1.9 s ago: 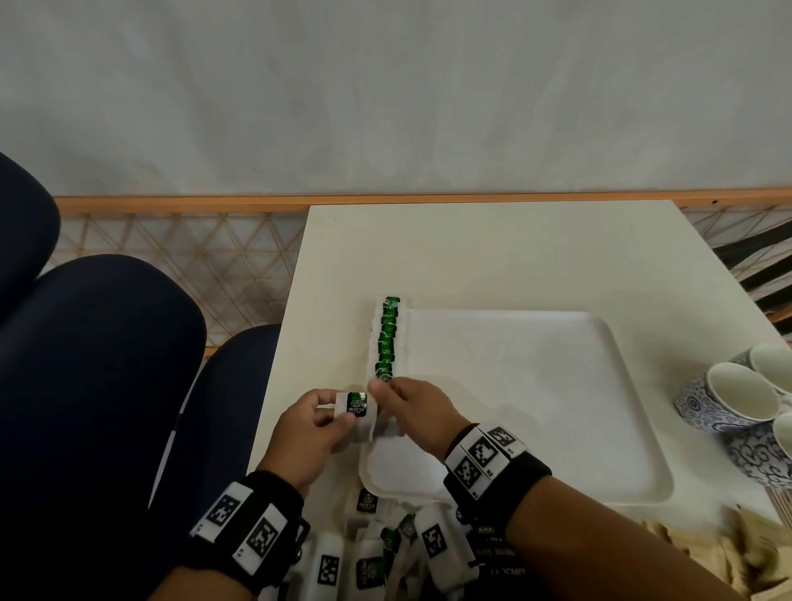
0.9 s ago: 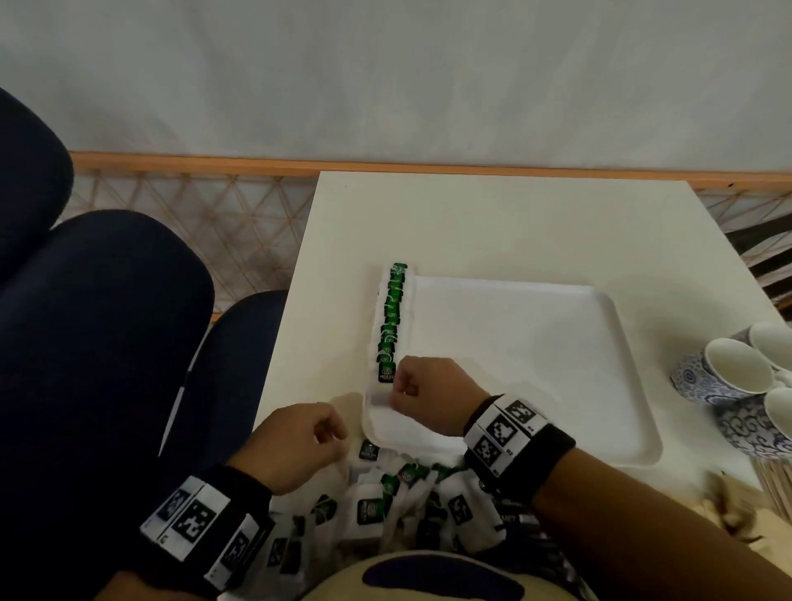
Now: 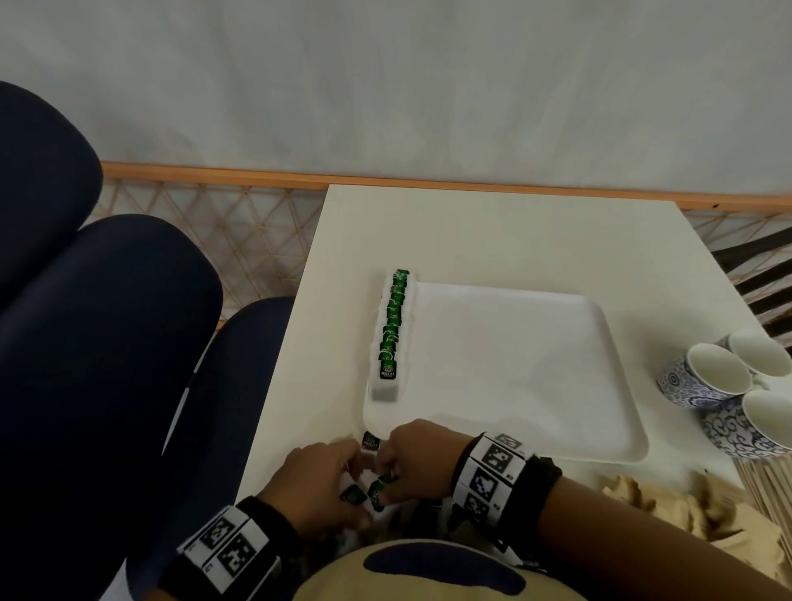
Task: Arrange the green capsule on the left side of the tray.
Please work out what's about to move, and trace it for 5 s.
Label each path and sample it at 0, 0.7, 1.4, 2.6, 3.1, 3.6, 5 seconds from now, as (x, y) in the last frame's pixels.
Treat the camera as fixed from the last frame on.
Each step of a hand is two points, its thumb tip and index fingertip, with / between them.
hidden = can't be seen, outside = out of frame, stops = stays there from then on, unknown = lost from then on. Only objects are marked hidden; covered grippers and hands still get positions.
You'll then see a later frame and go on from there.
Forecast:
white packet with green label: (377, 493) (366, 446) (370, 391) hidden (390, 363) (390, 363) hidden
white packet with green label: hidden hidden hidden (350, 401) (374, 387) (389, 391) (386, 380)
white packet with green label: (354, 496) (353, 455) (351, 416) (336, 413) (348, 407) (322, 404) (392, 398)
left hand: (373, 524)/(361, 481) (338, 439)/(360, 410) (363, 422)/(372, 412) (339, 425)/(355, 403) (349, 424)/(356, 390) (323, 421)/(333, 410) (361, 435)/(346, 449)
right hand: (377, 493)/(376, 467) (362, 449)/(373, 435) (365, 391)/(379, 397) (363, 362)/(383, 367) (372, 395)/(383, 395) (391, 391)/(405, 393) (388, 395)/(394, 386)

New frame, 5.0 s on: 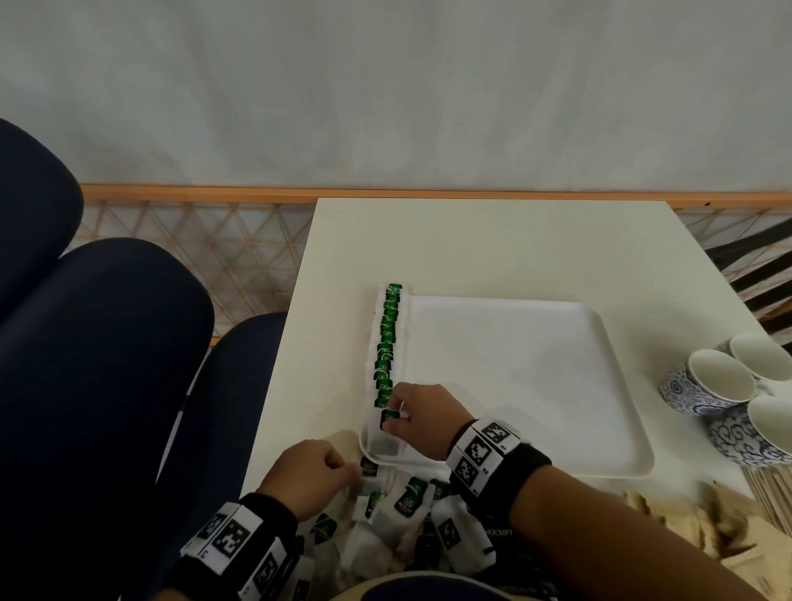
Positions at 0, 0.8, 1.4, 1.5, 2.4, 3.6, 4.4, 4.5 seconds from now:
white packet with green label: (389, 420) (382, 420) (380, 397) (379, 394) (384, 391) hidden hidden hidden
white packet with green label: hidden (344, 450) (342, 444) (344, 442) (386, 416) (378, 392) (380, 389) hidden
white packet with green label: (369, 468) (369, 468) (369, 468) (369, 468) (369, 468) (367, 468) (385, 411) (387, 404)
left hand: (358, 461)/(343, 477) (333, 451)/(323, 465) (333, 444)/(325, 456) (333, 441)/(326, 452) (365, 465)/(346, 457) (362, 461)/(346, 470) (346, 432)/(342, 436) (342, 433)/(338, 438)
right hand: (385, 417)/(390, 407) (384, 448)/(385, 441) (375, 423)/(376, 417) (376, 419)/(376, 414) (384, 408)/(390, 411) (378, 411)/(382, 405) (383, 407)/(389, 405) (386, 399)/(390, 399)

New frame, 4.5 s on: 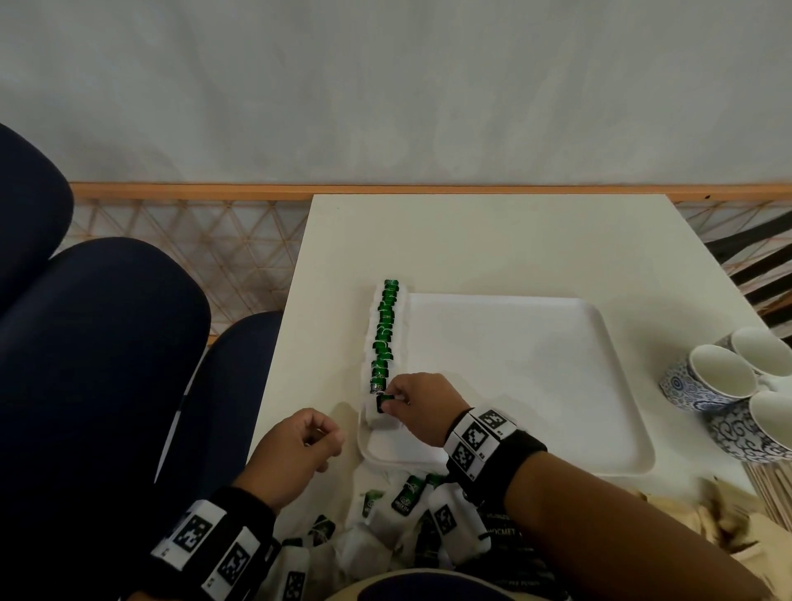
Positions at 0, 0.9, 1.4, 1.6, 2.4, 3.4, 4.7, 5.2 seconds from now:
white packet with green label: (408, 496) (408, 496) (408, 496) (405, 497) (408, 499) (395, 429) (376, 398) (376, 398)
white packet with green label: hidden hidden hidden hidden (383, 496) (341, 452) (336, 446) (343, 431)
left hand: (339, 434)/(335, 439) (325, 441)/(325, 448) (362, 498)/(354, 495) (400, 518)/(386, 492) (401, 518)/(392, 512) (368, 465)/(359, 456) (340, 447)/(343, 454) (347, 433)/(347, 441)
right hand: (384, 399)/(388, 398) (375, 423)/(380, 414) (390, 471)/(416, 460) (405, 503)/(449, 479) (414, 522)/(451, 493) (395, 442)/(413, 430) (374, 425)/(393, 423) (370, 420)/(385, 417)

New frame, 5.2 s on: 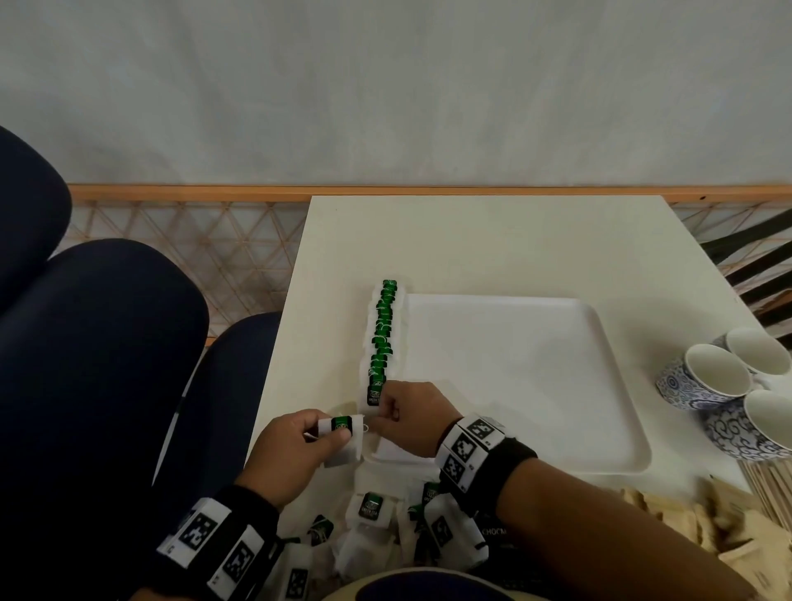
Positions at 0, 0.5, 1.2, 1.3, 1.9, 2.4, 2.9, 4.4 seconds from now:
white packet with green label: (342, 431) (375, 415) (376, 408) (376, 407) (375, 406) (375, 406) (375, 406) hidden
white packet with green label: (370, 507) (370, 507) (370, 507) (370, 507) (369, 511) (380, 513) (387, 424) (377, 405)
left hand: (345, 432)/(346, 440) (365, 421)/(359, 413) (366, 440)/(386, 420) (368, 438)/(385, 418) (319, 464)/(328, 461) (272, 545)/(281, 529) (290, 523)/(294, 514) (342, 480)/(338, 471)
right hand: (368, 420)/(383, 417) (379, 424)/(388, 434) (376, 429)/(402, 413) (378, 430)/(402, 412) (377, 508)/(339, 509) (382, 513)/(370, 495) (386, 427)/(379, 423) (376, 424)/(389, 400)

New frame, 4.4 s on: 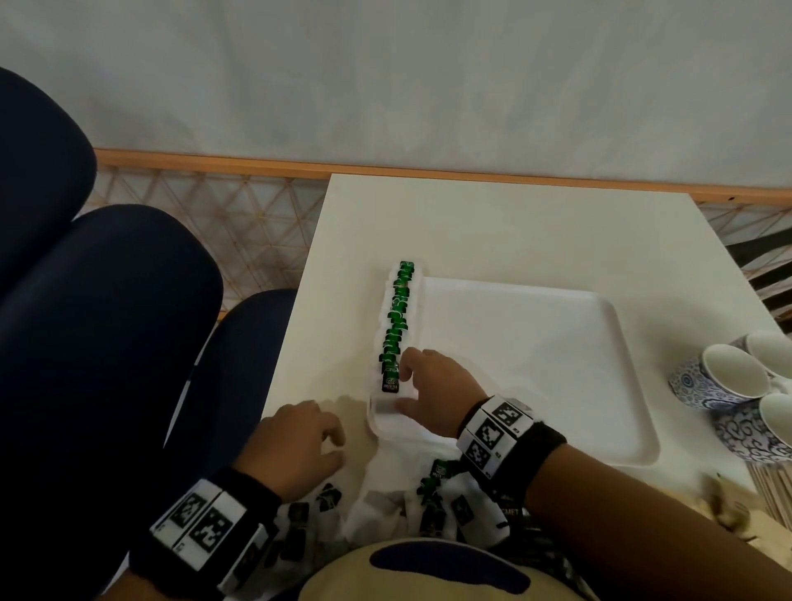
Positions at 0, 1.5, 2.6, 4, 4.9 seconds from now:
left hand: (353, 451)/(349, 443) (356, 405)/(360, 410) (386, 390)/(380, 354) (394, 283)/(388, 282) (360, 315)/(371, 301)
right hand: (388, 401)/(402, 378) (393, 400)/(416, 412) (413, 378)/(422, 377) (419, 283)/(429, 272) (421, 310)/(413, 307)

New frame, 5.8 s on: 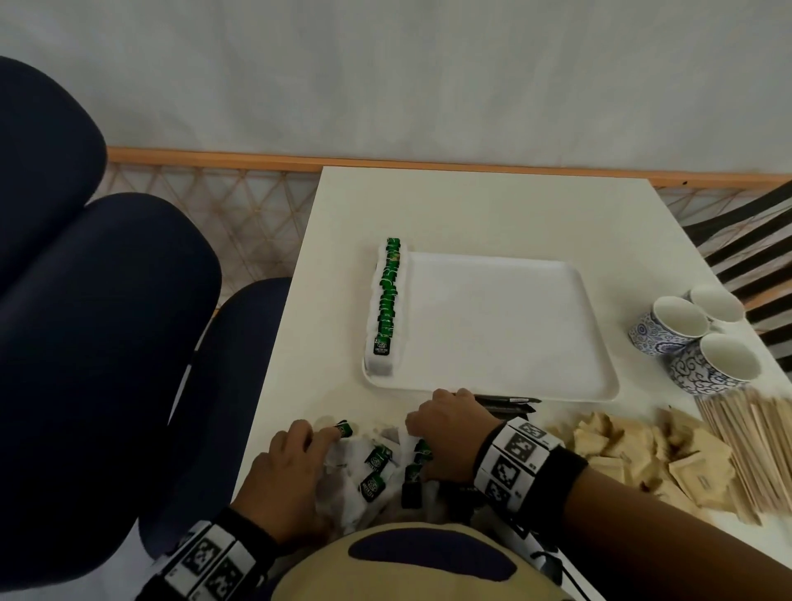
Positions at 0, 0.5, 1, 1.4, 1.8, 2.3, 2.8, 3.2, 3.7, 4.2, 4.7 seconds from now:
bunch of green-labelled white packets: (420, 461) (419, 446) (384, 375) (386, 311) (377, 259) (357, 276) (332, 315) (334, 299) (341, 290) (359, 276) (375, 270)
white packet with green label: hidden hidden hidden hidden (389, 281) (411, 295) (421, 287) (418, 251) (418, 246) (421, 222) (421, 222)
left hand: (339, 514)/(342, 435) (346, 504)/(344, 419) (393, 410)/(398, 321) (402, 320)/(409, 286) (388, 260)/(395, 253) (365, 269)/(374, 277) (342, 314)/(346, 316) (344, 298)/(348, 301) (352, 288)/(356, 288) (361, 280)/(377, 278) (385, 271)/(390, 264)
right hand: (417, 470)/(416, 429) (422, 447)/(425, 435) (388, 378)/(383, 370) (383, 306)/(378, 304) (378, 285)/(399, 259) (406, 294)/(417, 303) (427, 285)/(433, 297) (427, 247)/(425, 254) (428, 242)/(428, 248) (402, 233)/(403, 255) (389, 252)/(396, 260)

